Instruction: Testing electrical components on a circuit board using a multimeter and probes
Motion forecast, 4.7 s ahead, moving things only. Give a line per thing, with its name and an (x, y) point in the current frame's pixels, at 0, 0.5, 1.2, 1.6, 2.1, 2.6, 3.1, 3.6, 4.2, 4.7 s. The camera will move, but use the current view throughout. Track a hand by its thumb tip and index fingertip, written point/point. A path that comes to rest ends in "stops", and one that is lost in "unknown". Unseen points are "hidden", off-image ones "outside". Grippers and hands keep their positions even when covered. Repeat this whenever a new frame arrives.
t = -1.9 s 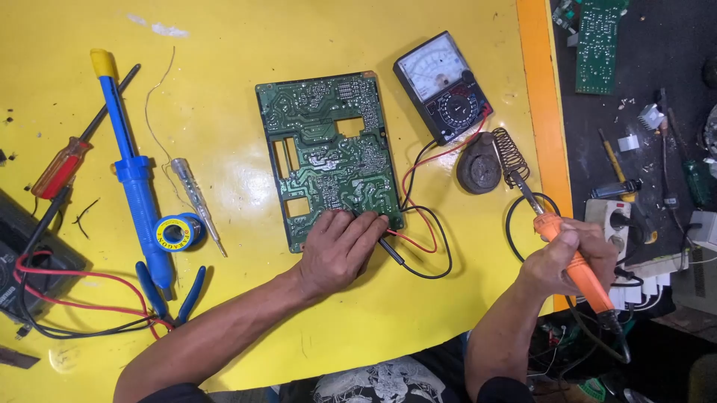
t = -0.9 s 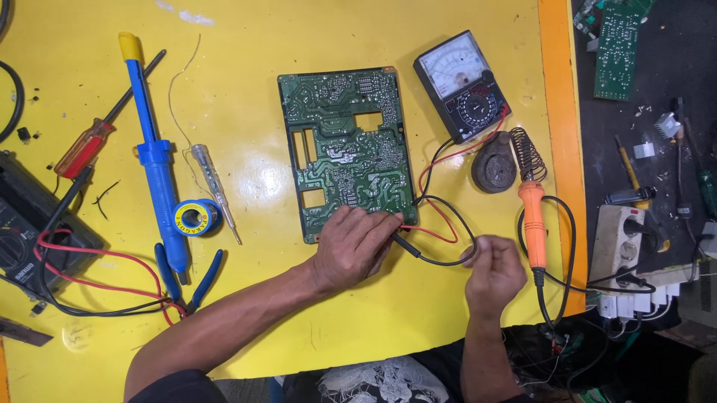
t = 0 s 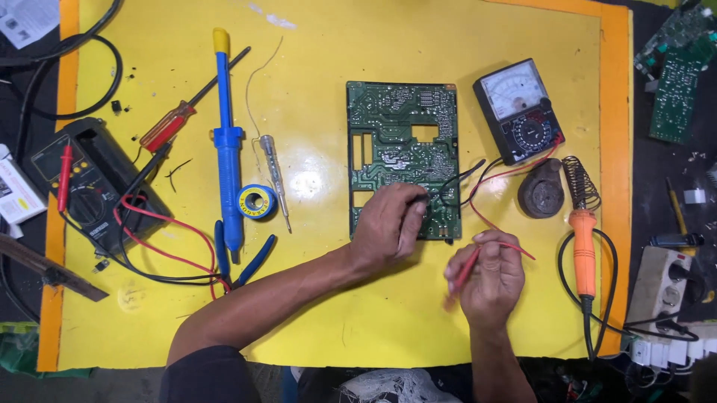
red multimeter probe: (466, 269) (501, 159) (454, 120) (456, 110) (443, 117) (437, 149) stops
black multimeter probe: (423, 198) (364, 155) (354, 112) (361, 121) (358, 124) (356, 146) (352, 150) (359, 154) stops
left hand: (423, 208)/(427, 195) (376, 132)/(369, 101) (363, 114)/(360, 100) (372, 118)/(370, 109) (368, 119)/(375, 113) (377, 138)/(380, 134) (371, 142)/(378, 139) (381, 147)/(387, 146) stops
right hand: (498, 246)/(481, 242) (577, 125)/(520, 102) (436, 111)/(440, 93) (441, 104)/(445, 91) (424, 115)/(428, 103) (414, 151)/(414, 148) (410, 148)/(411, 145) (408, 150)/(409, 146) (407, 152)/(409, 150) (413, 150)/(415, 149)

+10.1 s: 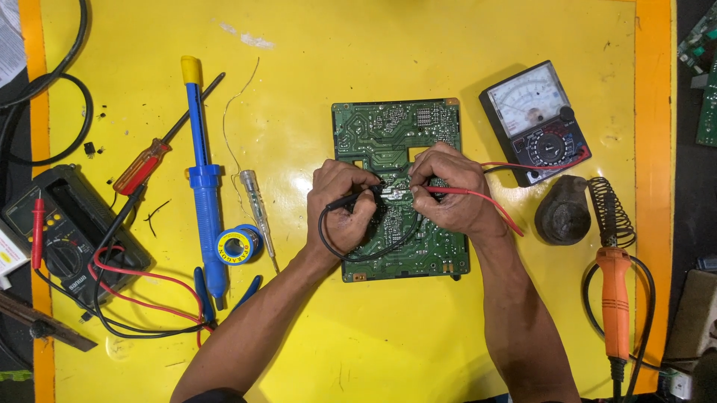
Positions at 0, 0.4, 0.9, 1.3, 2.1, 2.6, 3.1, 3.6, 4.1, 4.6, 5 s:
red multimeter probe: (438, 189) (437, 192) (456, 180) (451, 179) (454, 185) (461, 183) (466, 183) (459, 180) stops
right hand: (410, 186)/(416, 187) (407, 190)/(414, 191) (429, 172)/(433, 176) (423, 173)/(428, 175) (424, 181)/(430, 184) (431, 177)/(436, 183) (435, 178)/(442, 187) (431, 173)/(435, 178) stops

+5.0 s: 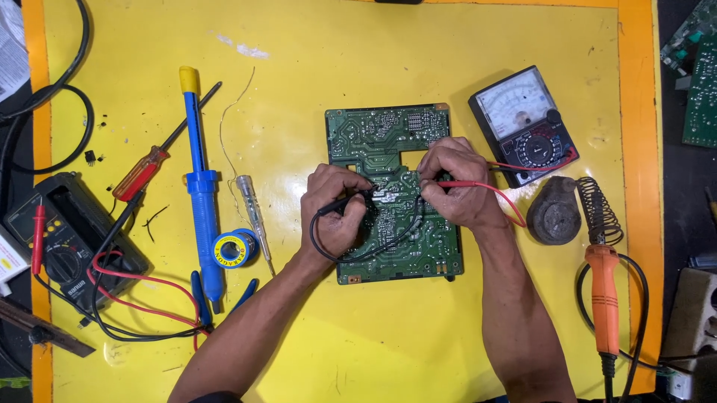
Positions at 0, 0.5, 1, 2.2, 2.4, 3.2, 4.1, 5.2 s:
red multimeter probe: (450, 184) (451, 184) (451, 182) (422, 197) (420, 202) (423, 201) (428, 205) (429, 200)
black multimeter probe: (334, 205) (336, 205) (335, 204) (326, 206) (322, 206) (320, 199) stops
left hand: (360, 194)/(370, 190) (361, 195)/(369, 191) (361, 194)/(370, 190) (354, 194)/(362, 193) (348, 193)/(355, 194) (353, 192)/(360, 195) stops
right hand: (422, 179)/(428, 184) (422, 179)/(430, 187) (424, 177)/(430, 183) (396, 193)/(399, 189) (393, 197)/(400, 198) (393, 200)/(399, 196) (399, 206)/(407, 204) (398, 199)/(407, 201)

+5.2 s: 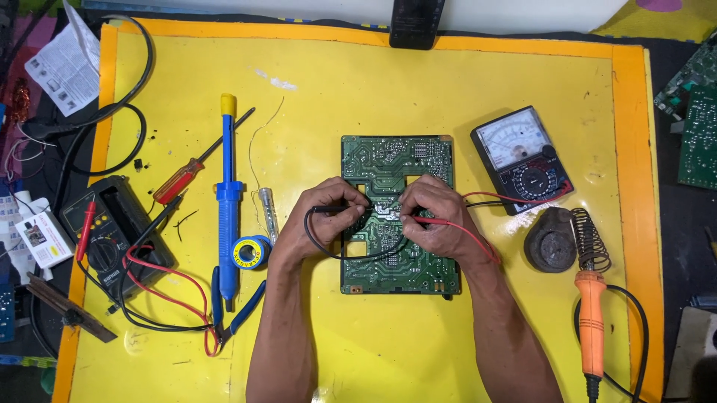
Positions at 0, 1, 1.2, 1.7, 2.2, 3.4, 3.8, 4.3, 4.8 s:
red multimeter probe: (426, 219) (425, 217) (418, 214) stops
right hand: (398, 217)/(406, 219) (397, 213)/(407, 216) (394, 210)/(398, 209) (393, 206)/(397, 204) (392, 205)/(398, 205) (394, 204)/(399, 202) (394, 203)/(398, 203) (389, 206)/(394, 205) (389, 204)/(392, 203)

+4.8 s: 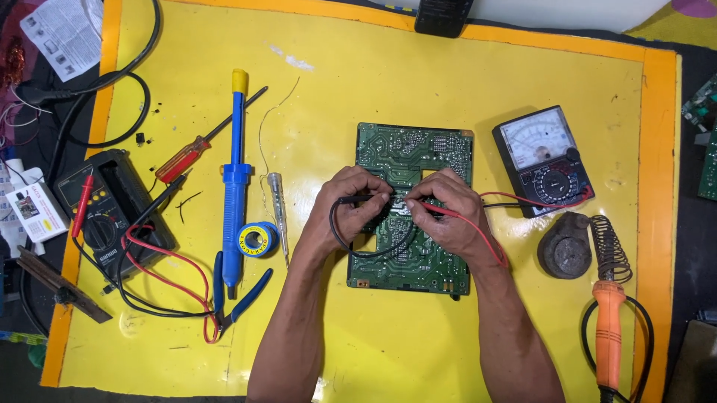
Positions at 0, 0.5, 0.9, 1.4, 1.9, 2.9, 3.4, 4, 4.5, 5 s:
red multimeter probe: (435, 208) (435, 209) (436, 210) (434, 207) (437, 208) (462, 187) (468, 178) stops
right hand: (408, 200)/(411, 199) (408, 203)/(412, 202) (409, 202)/(413, 201) (409, 198)/(412, 199) (408, 199)/(413, 198) (440, 170)/(440, 168) (448, 166)/(453, 158) (449, 167)/(447, 159) (454, 166)/(453, 159) (450, 166)/(453, 158)

